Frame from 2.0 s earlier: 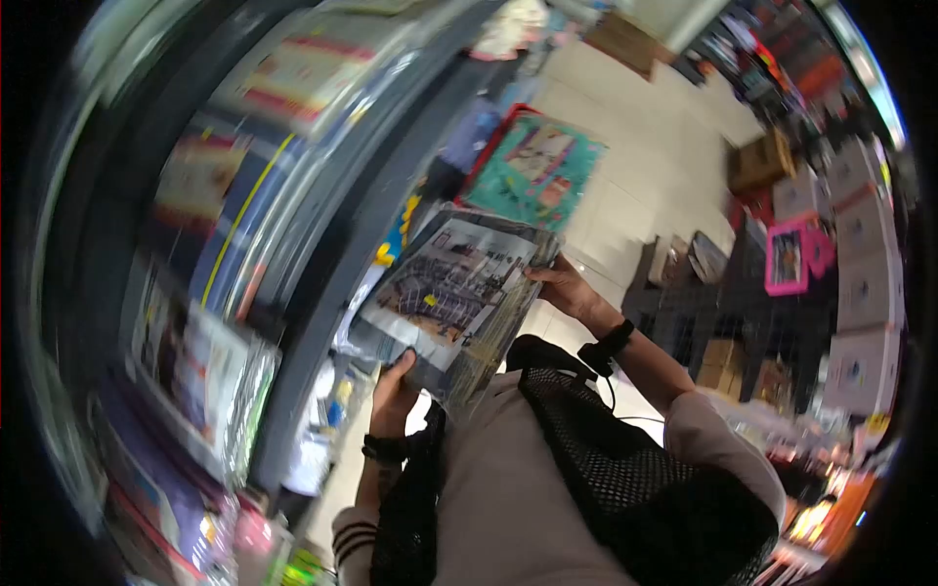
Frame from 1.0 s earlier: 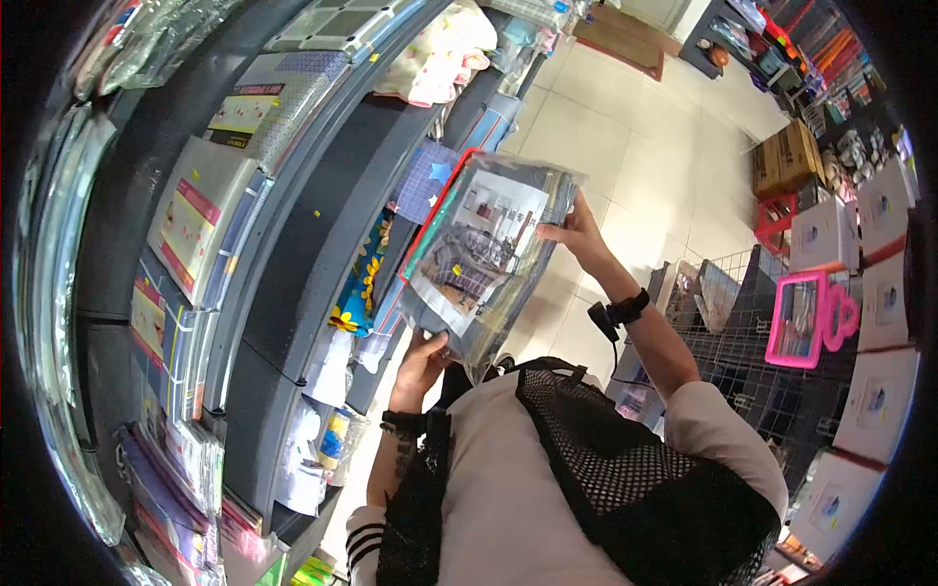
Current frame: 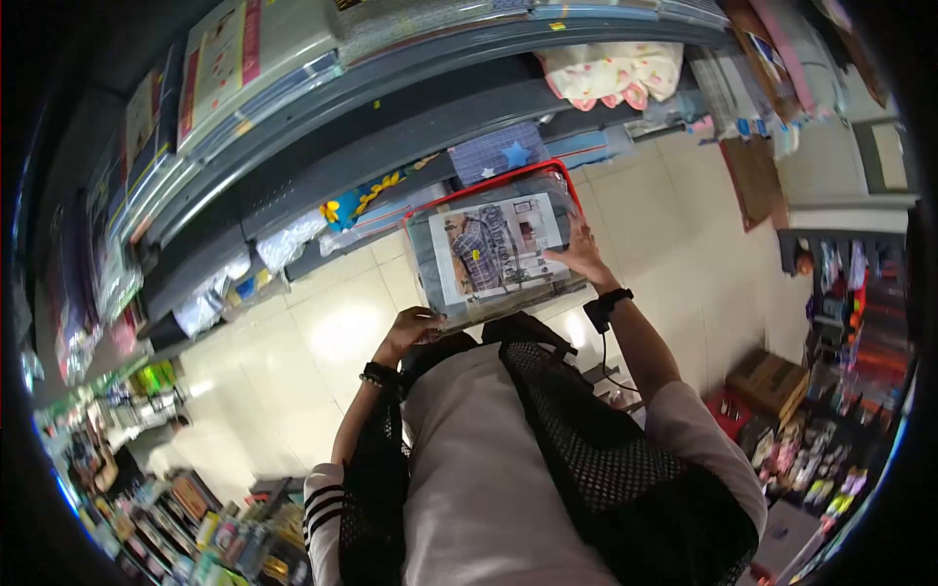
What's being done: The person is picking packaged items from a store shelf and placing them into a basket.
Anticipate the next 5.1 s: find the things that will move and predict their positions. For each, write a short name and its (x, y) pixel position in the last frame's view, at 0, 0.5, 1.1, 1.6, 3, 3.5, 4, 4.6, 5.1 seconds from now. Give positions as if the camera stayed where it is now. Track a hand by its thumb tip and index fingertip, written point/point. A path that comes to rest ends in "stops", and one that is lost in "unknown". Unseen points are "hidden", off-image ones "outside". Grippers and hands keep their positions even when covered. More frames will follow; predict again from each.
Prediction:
gray plaid bedding package: (497, 246) (509, 250) (497, 248) (483, 246) (511, 240) (502, 245) (517, 245) (512, 142) (518, 122)
left hand: (443, 317)/(435, 315) (440, 310)/(441, 311) (429, 323)/(434, 321) (426, 308)/(430, 309) (430, 294)/(435, 296) (443, 247)/(448, 251) (505, 244)/(513, 232) (482, 180)/(489, 170) (447, 184)/(461, 186)
right hand: (547, 254)/(574, 207) (554, 232)/(566, 195) (547, 249)/(562, 201) (543, 248)/(558, 205) (559, 251)/(562, 211) (570, 271)/(577, 238) (582, 270)/(554, 285) (575, 139)/(570, 99) (559, 104)/(550, 102)

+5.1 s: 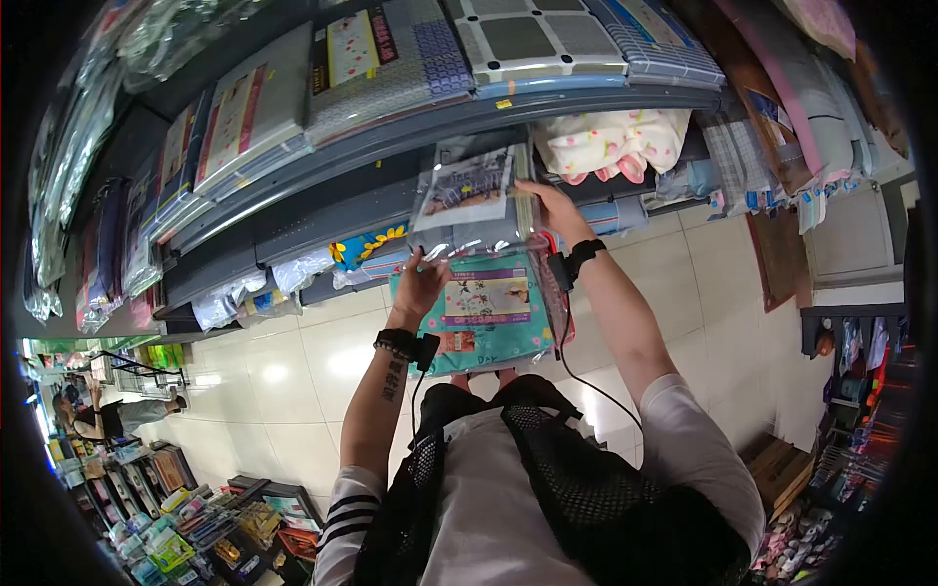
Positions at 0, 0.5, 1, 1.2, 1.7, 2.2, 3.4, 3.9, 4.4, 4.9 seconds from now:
gray plaid bedding package: (473, 196) (482, 176) (474, 162) (472, 165) (453, 167) stops
left hand: (414, 247)/(428, 250) (434, 226)/(442, 225) (439, 198)/(428, 198) (440, 201)/(428, 201) (429, 329)/(416, 308) (407, 329)/(391, 321) (405, 330)/(412, 327) stops
right hand: (520, 179)/(517, 176) (533, 199)/(533, 184) (526, 176)/(538, 167) (525, 182)/(538, 173) (538, 325)/(544, 294) (529, 326)/(541, 302) (519, 331)/(532, 311) (519, 335)/(535, 321) stops

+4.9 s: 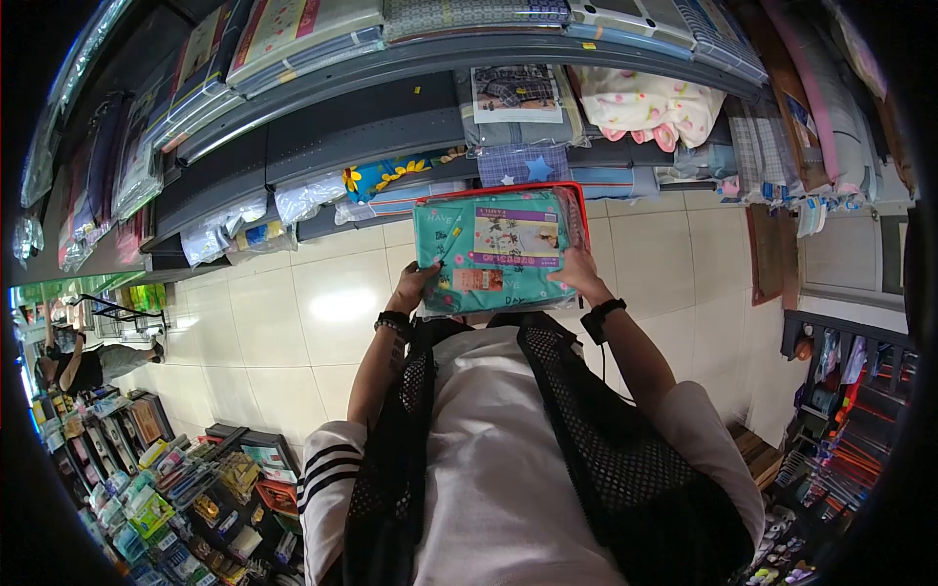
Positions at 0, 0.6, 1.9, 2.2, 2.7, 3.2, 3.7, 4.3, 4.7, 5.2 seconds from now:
teal floral bedding package: (495, 251) (495, 252) (506, 221) (503, 202) (501, 195) (474, 214) (482, 211) (482, 239) (454, 296) (368, 225)
left hand: (437, 262)/(438, 259) (440, 262)/(439, 261) (436, 269)/(432, 223) (408, 254)/(395, 239) (405, 260)/(393, 243) (386, 241)/(343, 198) (365, 223)/(336, 208) (402, 261)/(381, 209) (406, 287)/(412, 268) (382, 287)/(386, 281)
right hand: (551, 276)/(565, 263) (552, 276)/(565, 262) (593, 197)/(589, 183) (575, 196)/(581, 175) (597, 161)/(595, 126) (631, 156)/(633, 135) (670, 177)/(671, 143) (631, 216)/(640, 177) (552, 261)/(539, 247) (433, 175)/(408, 129)

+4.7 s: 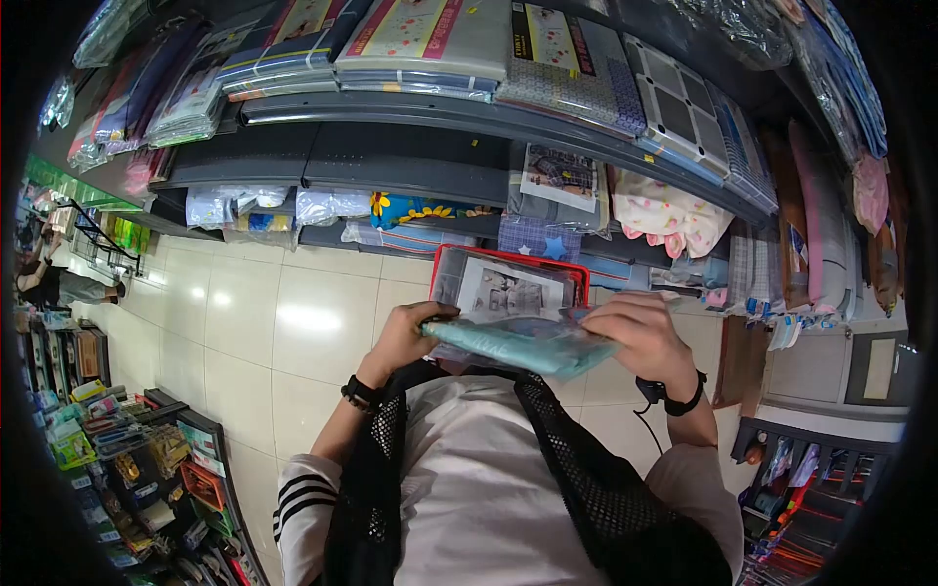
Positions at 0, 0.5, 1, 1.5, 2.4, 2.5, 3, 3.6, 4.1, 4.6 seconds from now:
teal floral bedding package: (519, 343) (455, 259) (417, 292) (438, 180) (447, 167) (449, 168) stops
light gray bedding package: (504, 290) (504, 290) (504, 290) (504, 290) (504, 290) (504, 290) (508, 302) (516, 311) (530, 311) (530, 289)
left hand: (442, 324)/(454, 309) (416, 318)/(419, 313) (384, 298)/(386, 288) (395, 195)/(395, 182) (441, 181)/(440, 175) (443, 184)/(444, 179) (455, 296)/(439, 267) (464, 295)/(466, 285) (454, 290)/(462, 287) (439, 283)/(453, 280)
right hand: (603, 331)/(600, 318) (524, 237)/(525, 194) (489, 311)/(474, 311) (509, 207)/(519, 171) (566, 312)/(566, 301) (565, 334)/(565, 324) (555, 351)/(577, 341) (556, 351)/(567, 339) (585, 349)/(594, 325) (609, 295)/(612, 265)

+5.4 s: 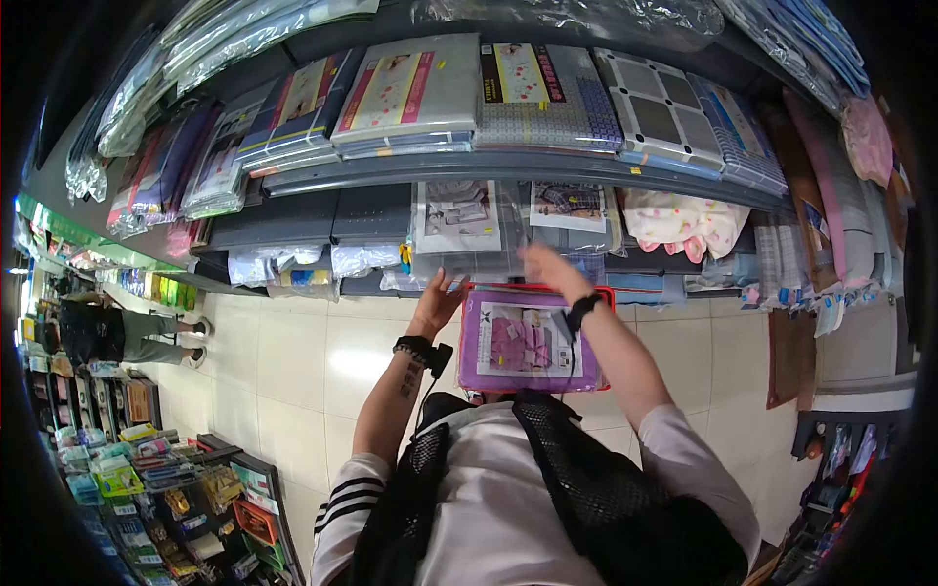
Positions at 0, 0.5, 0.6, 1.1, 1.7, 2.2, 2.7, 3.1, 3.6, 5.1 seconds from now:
purple bedding package: (525, 341) (525, 341) (525, 341) (525, 341) (525, 341) (531, 343) (532, 341) (545, 339) (585, 320) (570, 232)
left hand: (438, 267)/(451, 263) (426, 263)/(430, 262) (423, 257)/(424, 257) (420, 241)/(413, 237) (414, 283)/(410, 286) (454, 335)/(455, 336) (479, 338)/(467, 328) (509, 326)/(515, 317) (600, 331)/(593, 306) (531, 262)/(536, 258)
right hand: (522, 248)/(523, 249) (515, 255)/(522, 255) (511, 250)/(517, 254) (501, 243)/(506, 238) (545, 303)/(549, 297) (587, 370)/(605, 361) (587, 374)/(605, 361) (602, 368)/(617, 360) (657, 368)/(629, 355) (615, 261)/(616, 256)

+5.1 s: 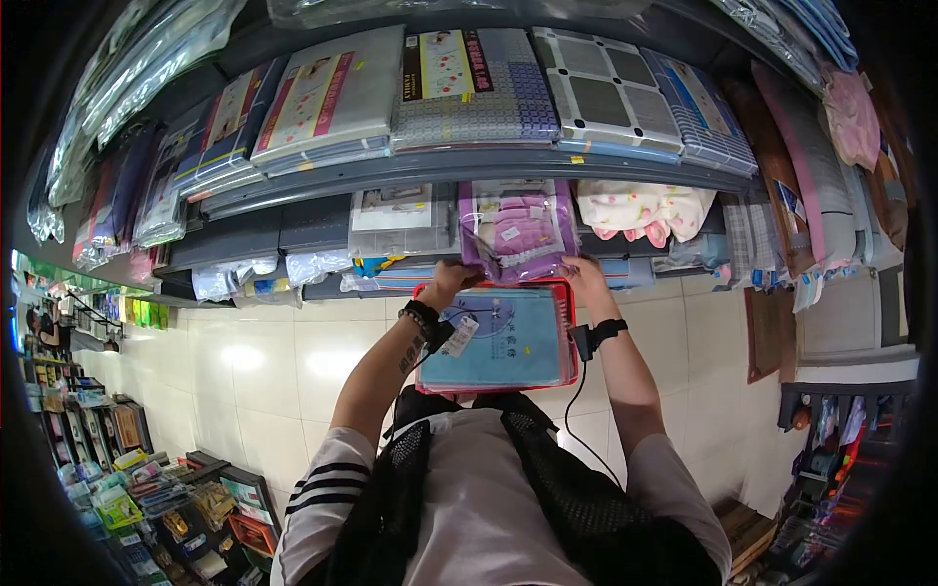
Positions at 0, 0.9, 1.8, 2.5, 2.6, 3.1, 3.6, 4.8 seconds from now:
purple bedding package: (516, 227) (516, 208) stops
light blue daisy-print package: (494, 337) (494, 337) (494, 337) (484, 338) (485, 340) (476, 344) (487, 364) (346, 371)
left hand: (474, 262)/(480, 258) (471, 208)/(466, 195) (433, 287)/(426, 274) (436, 349)/(416, 337) (435, 350)/(417, 341) (441, 345)/(445, 342) (477, 396)/(484, 365) (302, 397)/(312, 360)
right hand: (566, 254)/(568, 249) (564, 201)/(570, 186) (572, 287)/(579, 279) (534, 381)/(544, 364) (536, 387)/(546, 372) (515, 411)/(511, 406) (520, 406)/(514, 388) (380, 428)/(412, 363)

